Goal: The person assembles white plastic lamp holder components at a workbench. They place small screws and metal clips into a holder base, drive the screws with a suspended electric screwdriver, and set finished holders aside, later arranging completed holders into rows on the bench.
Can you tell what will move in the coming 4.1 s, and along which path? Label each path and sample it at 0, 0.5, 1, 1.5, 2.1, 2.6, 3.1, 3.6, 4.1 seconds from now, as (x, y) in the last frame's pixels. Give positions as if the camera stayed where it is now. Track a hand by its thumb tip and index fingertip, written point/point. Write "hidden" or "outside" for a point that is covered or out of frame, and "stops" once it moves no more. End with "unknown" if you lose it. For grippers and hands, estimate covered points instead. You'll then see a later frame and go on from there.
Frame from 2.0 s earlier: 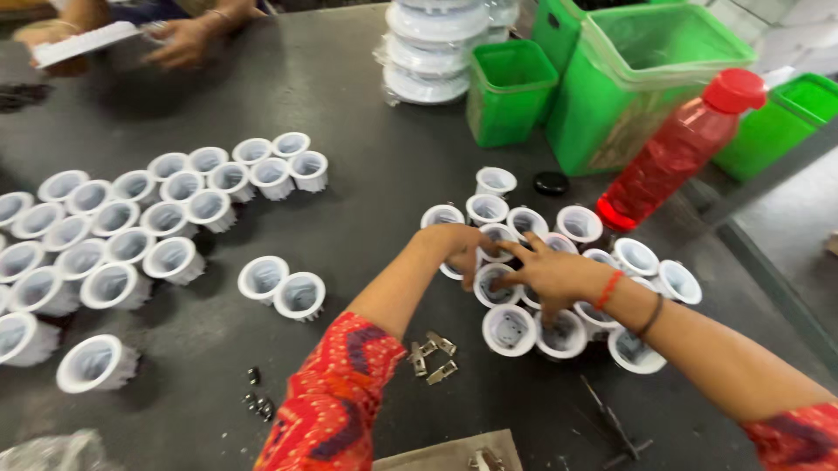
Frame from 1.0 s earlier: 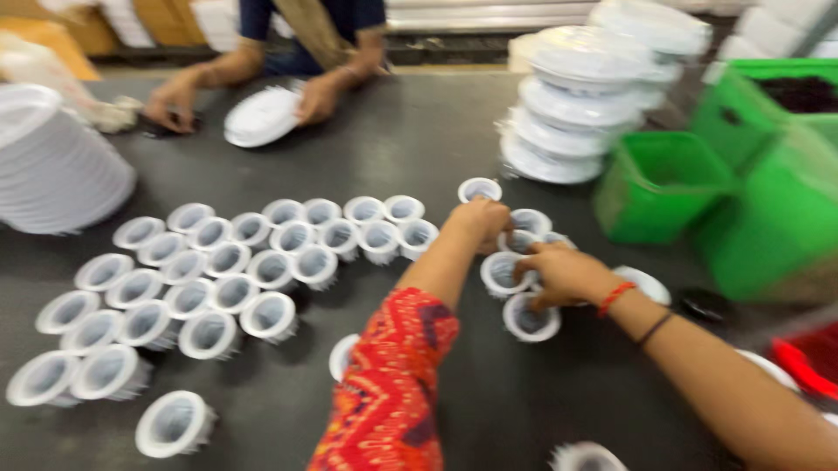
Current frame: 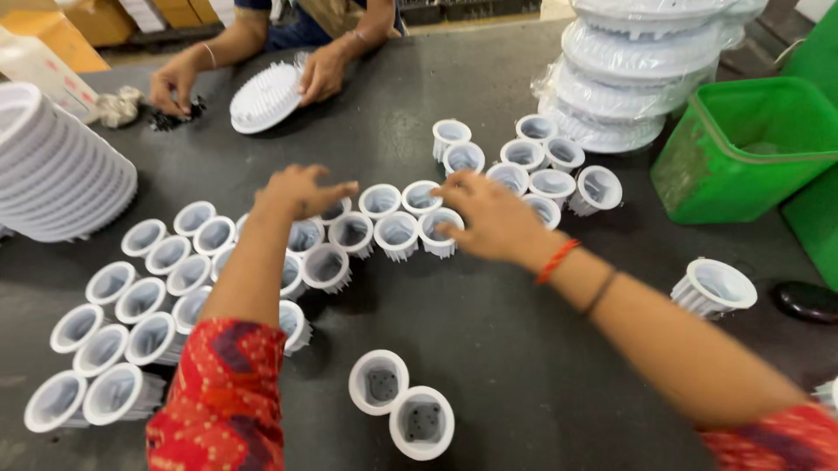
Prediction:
bunch of white lamp holders: (426, 216) (413, 220) (421, 236) (480, 326) hidden hidden (449, 335) stops
bunch of white lamp holders: (327, 235) (330, 237) (336, 244) (367, 319) (328, 336) stops
bunch of white lamp holders: (209, 255) (209, 255) (209, 255) (209, 255) (264, 261) (267, 267) (286, 333) (233, 373) (233, 373)
bunch of white lamp holders: (98, 360) (98, 360) (98, 360) (98, 360) (132, 345) (140, 340) (128, 444) outside outside
left hand: (356, 190)/(322, 170) (356, 258)/(357, 204) (365, 269)/(369, 223) (396, 351)/(416, 297) (183, 374)/(194, 277) (210, 377)/(236, 288) (226, 468)/(244, 379) outside/(138, 399) (166, 416)/(152, 387)
right hand: (444, 226)/(434, 191) (419, 237)/(387, 212) (444, 240)/(425, 217) (506, 336)/(484, 308) (306, 268)/(264, 235) (320, 303)/(275, 271) (349, 358)/(295, 344) outside (332, 385)/(336, 367)

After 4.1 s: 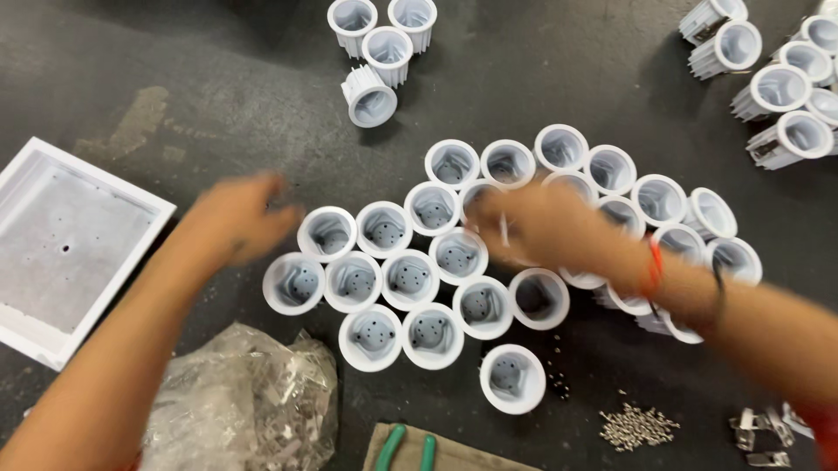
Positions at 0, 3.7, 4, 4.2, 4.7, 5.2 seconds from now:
white lamp holder with clips: (833, 418) (833, 418) (833, 418) (833, 418) (833, 418) (810, 358)
left hand: (296, 217)/(275, 187) (702, 345)/(714, 321) (690, 298)/(698, 279) (671, 310)/(675, 293) (434, 326)/(425, 311) (455, 374)/(444, 342)

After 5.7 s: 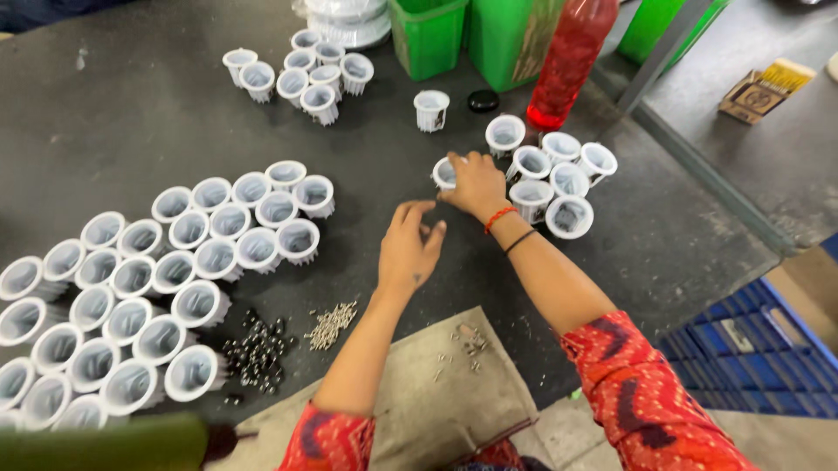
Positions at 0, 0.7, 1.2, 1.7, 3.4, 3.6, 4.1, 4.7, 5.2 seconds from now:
white lamp holder with clips: (449, 174) (447, 185) (471, 180) (371, 151) hidden hidden hidden hidden hidden
white lamp holder with clips: (431, 109) (428, 111) (456, 139) hidden hidden hidden hidden hidden hidden
bunch of white lamp holders with clips: (557, 170) (549, 186) (546, 181) (441, 140) (370, 122) stops
white lamp holder with clips: (568, 217) (568, 217) (568, 217) (568, 217) (392, 107) (401, 127) stops
left hand: (440, 225)/(430, 206) (436, 190)/(465, 136) (473, 172)/(506, 158) (363, 151)/(380, 136) unknown
right hand: (443, 200)/(450, 155) (564, 197)/(531, 189) (559, 192)/(536, 181) (455, 158)/(437, 145) (375, 120)/(359, 103) (389, 112)/(380, 92) (485, 252)/(477, 239) (499, 293)/(495, 279) (493, 306)/(483, 287)

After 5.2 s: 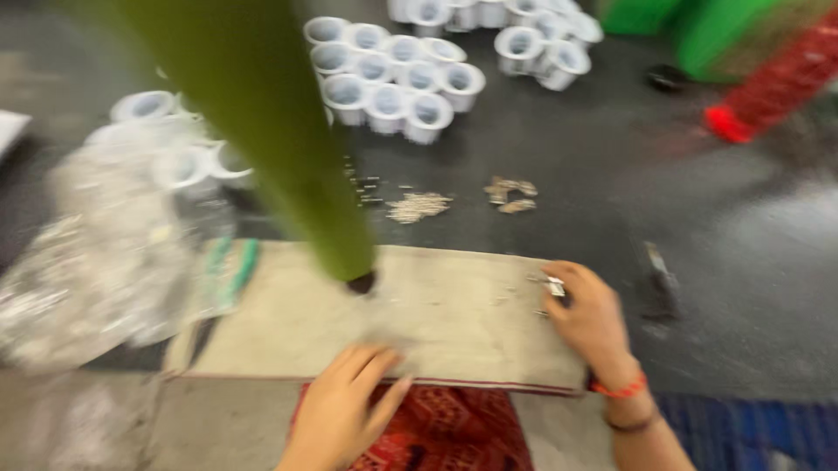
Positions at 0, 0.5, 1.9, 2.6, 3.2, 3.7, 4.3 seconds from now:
clear plastic bag of clips: (111, 249) (82, 240) (202, 262) (199, 252) (219, 257) (189, 225) (159, 239)
left hand: (399, 387)/(393, 361) (188, 261)/(102, 242) (176, 319)/(119, 311) (138, 268)/(116, 258) (146, 278)/(149, 293) (111, 249)/(108, 267) outside
right hand: (548, 291)/(548, 268) (524, 305)/(528, 291) (219, 247)/(197, 241) (203, 260)/(185, 250) (220, 269)/(208, 258) (212, 219)/(205, 207) (257, 165)/(253, 175)

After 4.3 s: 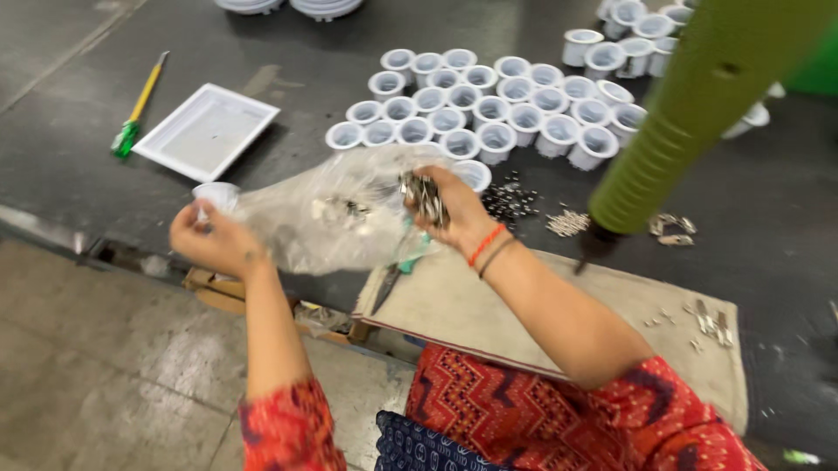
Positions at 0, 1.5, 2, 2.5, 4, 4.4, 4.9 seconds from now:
green electric screwdriver: (700, 105) (700, 105) (700, 105) (700, 105) (743, 235) (739, 242) (744, 228)
clear plastic bag of clips: (338, 212) (276, 212) (320, 196) stops
white plastic lamp holder: (471, 177) (471, 177) (471, 177) (503, 263) (535, 303) stops
handful of metal clips: (424, 198) (663, 212) stops
left hand: (206, 193)/(190, 202) (226, 197)/(222, 177) (402, 201)/(398, 182) (467, 252)/(468, 252) (540, 348)/(551, 287) (483, 271)/(499, 248) (479, 235)/(479, 228)
right hand: (417, 167)/(410, 176) (678, 326)/(673, 316) (597, 346)/(596, 341) (660, 278)/(655, 273) (625, 252)/(646, 230) (611, 260)/(636, 239) (621, 244)/(645, 224)

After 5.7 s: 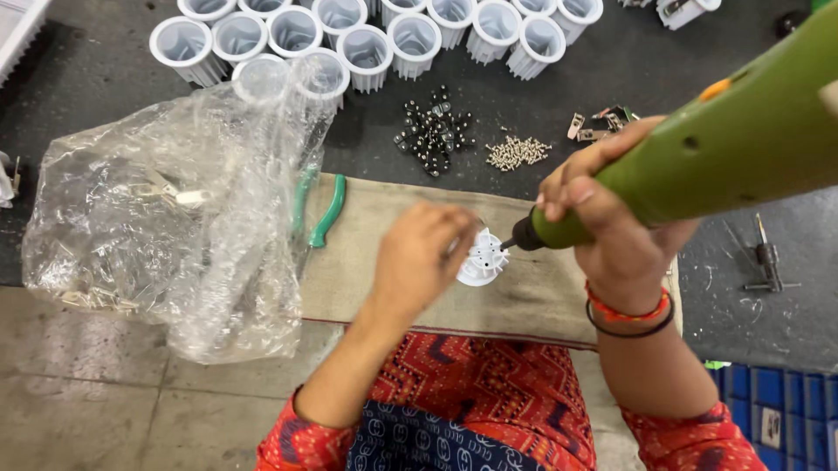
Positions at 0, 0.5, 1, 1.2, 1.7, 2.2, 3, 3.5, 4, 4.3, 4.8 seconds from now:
green electric screwdriver: (694, 157) (697, 175) (679, 177) (675, 175) (677, 174) (683, 172) (666, 179) (695, 200) (691, 202) (685, 201) (672, 187)
white plastic lamp holder: (482, 258) (484, 258) (481, 259) (481, 259) (487, 259) (484, 256) (491, 257) (495, 258) (498, 257) stops
small black clip with screw: hidden (484, 251) (484, 252) (486, 252) (493, 253) (493, 251) (500, 252) (508, 256) stops
left hand: (466, 233)/(468, 219) (479, 264)/(480, 252) (476, 261)/(479, 251) (477, 261)/(480, 253) (482, 261)/(484, 252) (508, 277)/(479, 222) (515, 283)/(489, 226) (516, 284)/(493, 225) stops
right hand: (578, 185)/(612, 155) (594, 187)/(626, 163) (564, 195)/(597, 170) (569, 194)/(599, 169) (558, 194)/(589, 174) (587, 186)/(619, 157) (584, 189)/(614, 157) (657, 192)/(689, 163) (646, 194)/(678, 165) (637, 195)/(668, 166) (597, 195)/(631, 159)

